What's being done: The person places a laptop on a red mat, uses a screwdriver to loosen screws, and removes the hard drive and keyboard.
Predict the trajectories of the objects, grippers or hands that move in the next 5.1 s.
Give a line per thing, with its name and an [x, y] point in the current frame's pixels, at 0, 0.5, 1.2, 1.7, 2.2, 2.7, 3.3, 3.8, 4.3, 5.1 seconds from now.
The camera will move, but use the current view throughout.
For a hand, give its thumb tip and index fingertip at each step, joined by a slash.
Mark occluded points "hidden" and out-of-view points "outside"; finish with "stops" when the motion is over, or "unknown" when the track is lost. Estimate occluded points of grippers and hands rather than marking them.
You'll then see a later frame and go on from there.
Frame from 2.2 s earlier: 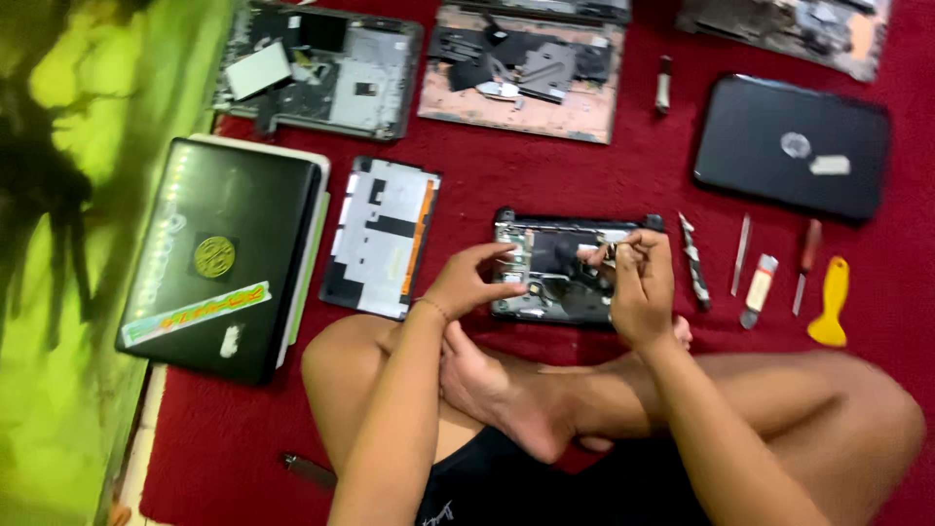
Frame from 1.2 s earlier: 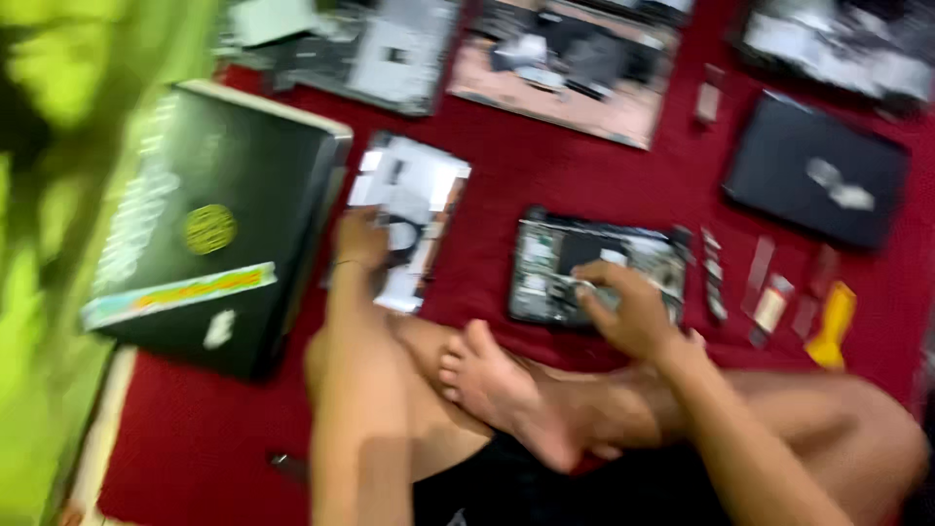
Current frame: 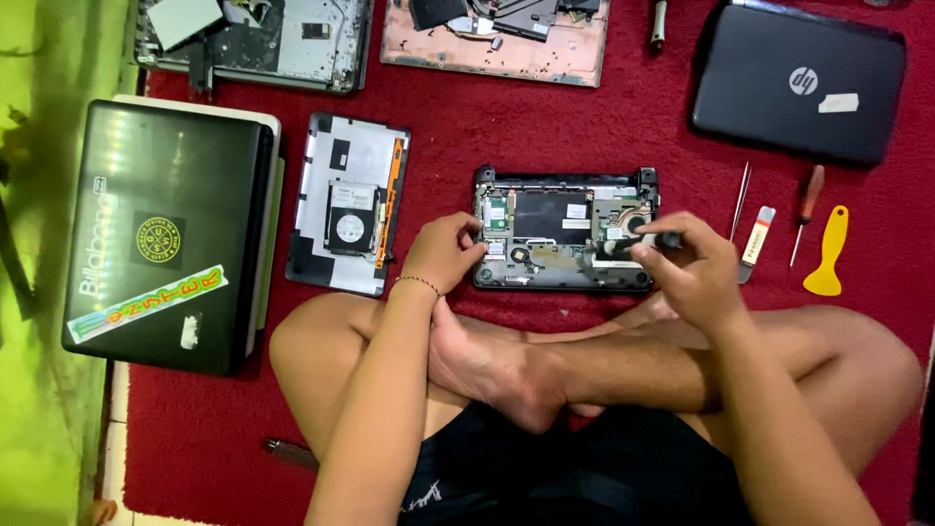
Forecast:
black and silver precision screwdriver: [643, 243] [570, 264] [563, 264] [563, 262] [563, 260] [564, 259] [563, 258] [582, 254] [526, 276] [484, 284]
left hand: [481, 249]/[481, 228] [515, 258]/[514, 262] [535, 260]/[534, 265] [532, 257]/[526, 259] [518, 252]/[514, 251] [436, 195]/[444, 200] [353, 223]/[349, 231] [390, 238]/[395, 222] [468, 270]/[472, 270] [471, 277]/[472, 274]
right hand: [631, 247]/[636, 228] [576, 278]/[571, 260] [570, 285]/[565, 258] [567, 287]/[569, 265] [567, 285]/[569, 264] [567, 288]/[564, 260] [559, 286]/[560, 257] [575, 258]/[574, 255] [517, 279]/[521, 266] [488, 294]/[495, 288]

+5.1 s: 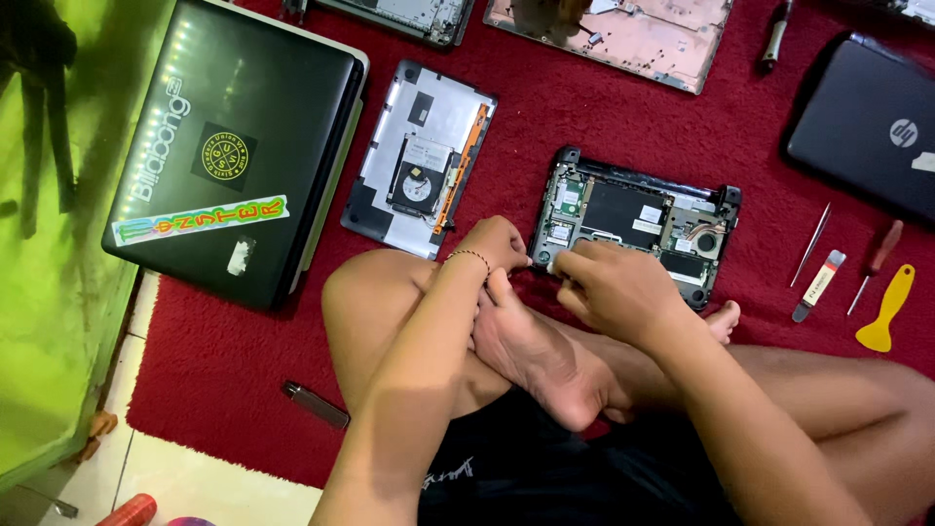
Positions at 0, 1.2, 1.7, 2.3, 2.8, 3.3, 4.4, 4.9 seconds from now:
black and silver precision screwdriver: [557, 269] [542, 267] [545, 266] [545, 262] [547, 265] [586, 281] [654, 288] [647, 285]
left hand: [527, 261]/[526, 259] [526, 259]/[534, 249] [528, 257]/[536, 250] [525, 258]/[533, 249] [532, 258]/[538, 251] [527, 253]/[536, 250] [506, 219]/[511, 214] [506, 216]/[509, 213]
right hand: [562, 279]/[569, 276] [558, 275]/[554, 261] [564, 274]/[562, 258] [567, 286]/[534, 248] [578, 285]/[552, 252] [592, 293]/[599, 280] [657, 298]/[665, 283] [642, 295]/[651, 283]

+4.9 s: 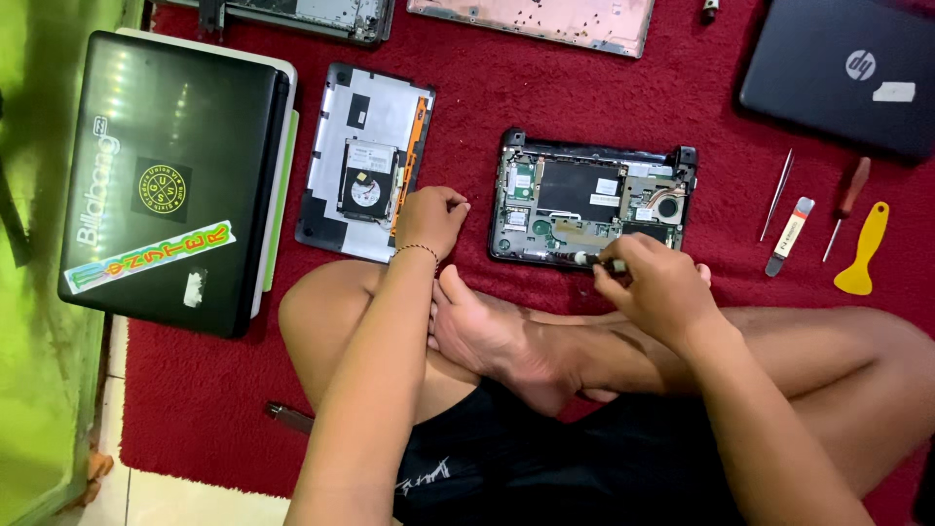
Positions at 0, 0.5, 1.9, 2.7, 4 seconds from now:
black and silver precision screwdriver: [602, 262] [568, 256] [578, 259] [581, 258] [676, 268]
left hand: [462, 208]/[465, 204] [462, 206]/[466, 205] [535, 252]/[542, 244] [530, 259]/[527, 254] [547, 237]/[547, 243]
right hand: [598, 273]/[606, 259] [578, 288]/[566, 275] [573, 278]/[579, 245] [592, 263]/[597, 237] [673, 276]/[691, 261]

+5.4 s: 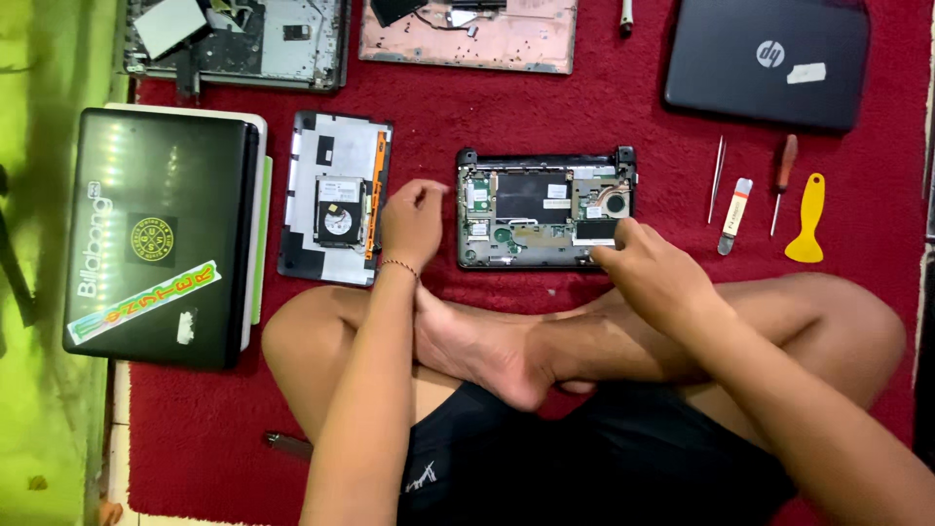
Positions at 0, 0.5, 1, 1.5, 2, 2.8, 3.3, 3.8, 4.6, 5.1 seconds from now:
black and silver precision screwdriver: [602, 259] [599, 257] [606, 258] [611, 260] [619, 261] [680, 253] [673, 264] [667, 266] [648, 264] [651, 260]
left hand: [436, 187]/[447, 189] [434, 225]/[435, 219] [430, 226]/[431, 220] [481, 223]/[484, 207] [563, 266]/[562, 262] [563, 249]/[566, 242] [440, 191]/[450, 192] [409, 216]/[408, 214] [422, 222]/[425, 222] [436, 222]/[437, 222]
right hand: [610, 266]/[608, 259] [607, 262]/[605, 239] [619, 266]/[607, 236] [615, 276]/[607, 238] [620, 278]/[612, 239] [683, 263]/[702, 249] [673, 270]/[691, 259] [665, 279]/[681, 264] [646, 293]/[661, 277] [654, 256]/[669, 237]

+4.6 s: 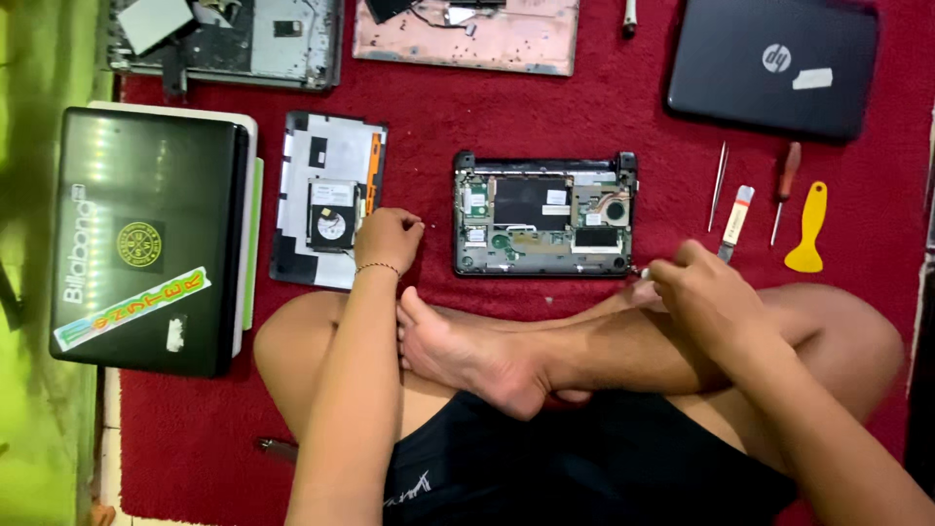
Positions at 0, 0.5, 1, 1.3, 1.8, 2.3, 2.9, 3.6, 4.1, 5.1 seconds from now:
black and silver precision screwdriver: [649, 273] [651, 270] [662, 271] [664, 274] [665, 275] [668, 276] [670, 295] [729, 175] [667, 191] [672, 209]
left hand: [419, 224]/[421, 224] [432, 224]/[433, 224] [434, 218]/[429, 219] [433, 213]/[427, 218] [407, 194]/[410, 208] [532, 251]/[531, 246] [586, 291]/[593, 280] [452, 214]/[450, 204] [441, 227]/[443, 224] [471, 228]/[464, 228]
right hand: [646, 303]/[662, 286] [654, 266]/[670, 246] [670, 269]/[671, 241] [673, 278]/[664, 238] [671, 282]/[671, 246] [665, 285]/[670, 247] [680, 304]/[687, 287] [741, 183]/[756, 181] [683, 230]/[690, 218] [564, 236]/[570, 232]

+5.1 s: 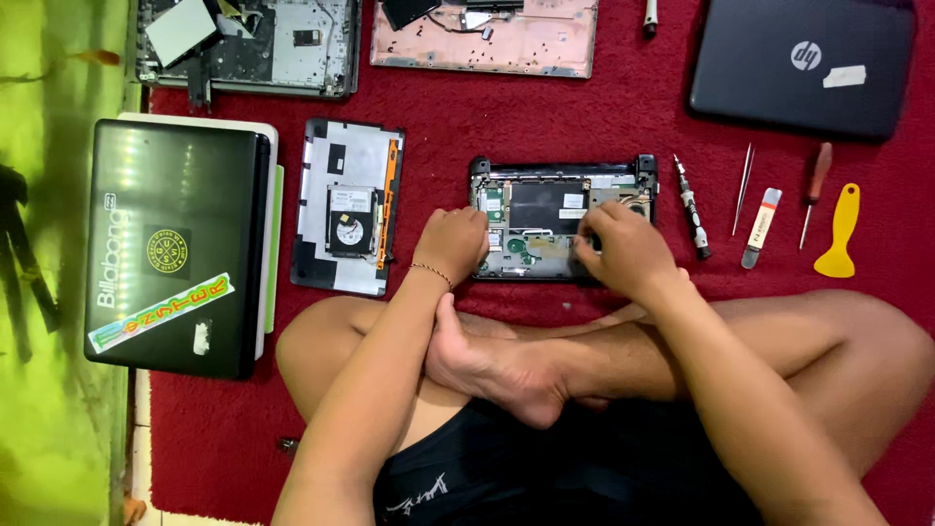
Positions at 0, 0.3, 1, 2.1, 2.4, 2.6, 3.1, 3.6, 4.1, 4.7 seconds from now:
small white netbook with exposed underside: [562, 221] [562, 221] [562, 221] [562, 221] [562, 221] [560, 219] [532, 207] [566, 120] [575, 195] [567, 194]
left hand: [486, 232]/[480, 231] [485, 230]/[478, 226] [479, 239]/[474, 236] [462, 230]/[456, 229] [482, 247]/[468, 235] [483, 242]/[467, 229] [450, 210]/[448, 191] [499, 239]/[512, 210] [500, 241]/[499, 221] [483, 280]/[483, 284]
right hand: [580, 240]/[587, 236] [553, 267]/[557, 251] [552, 268]/[560, 251] [589, 239]/[599, 231] [617, 236]/[656, 207] [618, 234]/[658, 201] [521, 274]/[530, 227] [590, 159]/[607, 118] [614, 214]/[637, 226] [609, 266]/[622, 241]

